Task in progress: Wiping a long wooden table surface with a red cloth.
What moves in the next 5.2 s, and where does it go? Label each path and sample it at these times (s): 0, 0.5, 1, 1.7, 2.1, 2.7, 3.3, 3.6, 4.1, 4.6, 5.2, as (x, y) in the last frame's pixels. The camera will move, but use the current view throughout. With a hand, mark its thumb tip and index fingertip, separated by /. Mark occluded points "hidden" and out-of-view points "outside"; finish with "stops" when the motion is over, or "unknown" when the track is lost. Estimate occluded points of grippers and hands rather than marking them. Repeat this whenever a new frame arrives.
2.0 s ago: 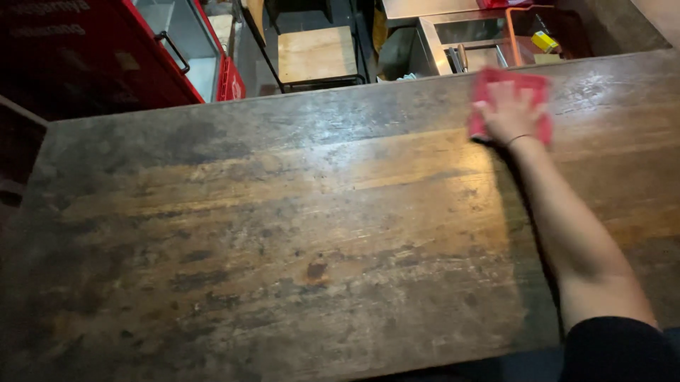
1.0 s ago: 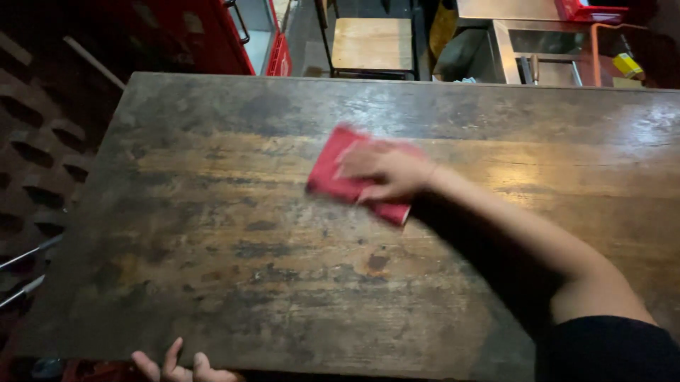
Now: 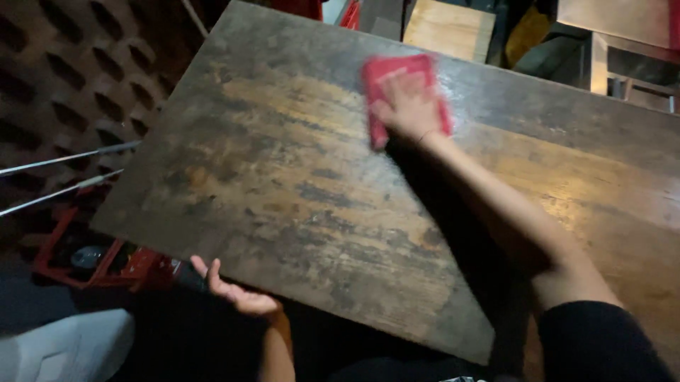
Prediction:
red cloth: (406, 100) (454, 99) (604, 117) (597, 166) (436, 317) (434, 298) (477, 326) (564, 261) outside outside outside
left hand: (230, 300)/(218, 262) (212, 265)/(205, 233) (242, 114)/(247, 56) (181, 198)/(185, 166) (193, 334)/(176, 316) (266, 338)/(266, 319) (314, 366)/(321, 350) (354, 361)/(361, 350) (394, 343)/(400, 329) (353, 318)/(357, 302) (348, 315)/(351, 297)
right hand: (374, 114)/(373, 91) (413, 115)/(425, 82) (574, 156)/(581, 103) (551, 173)/(559, 137) (461, 341)/(414, 323) (452, 320)/(414, 302) (491, 346)/(456, 323) (523, 298)/(518, 256) (632, 324)/(634, 295) outside outside

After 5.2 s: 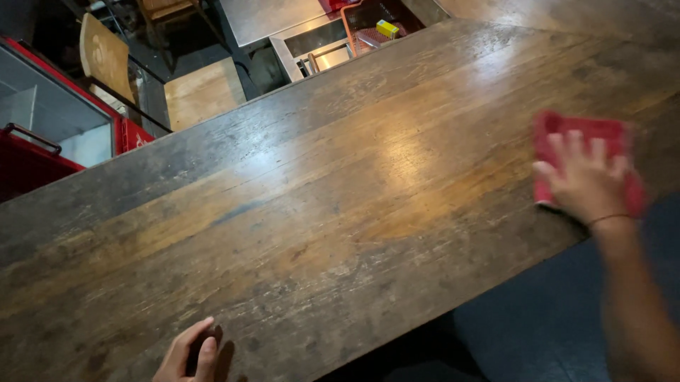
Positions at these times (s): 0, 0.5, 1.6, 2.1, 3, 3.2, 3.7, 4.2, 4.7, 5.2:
red cloth: (586, 167) (484, 164) (416, 139) (384, 135) (286, 285) (280, 176) (240, 280) (177, 301) (284, 119) (416, 80)
left hand: (209, 339)/(211, 321) (213, 332)/(212, 314) (205, 353)/(203, 338) (232, 348)/(234, 328) (229, 341)/(237, 322) (223, 345)/(232, 326) (223, 357)/(228, 343) (216, 353)/(223, 341) (194, 366)/(208, 355) (209, 349)/(225, 342)
right hand: (531, 172)/(554, 138) (450, 184)/(448, 150) (380, 163)/(378, 129) (374, 149)/(360, 131) (289, 289)/(261, 293) (282, 181)/(268, 184) (248, 286)/(215, 298) (193, 316)/(154, 322) (266, 138)/(252, 124) (395, 86)/(398, 71)

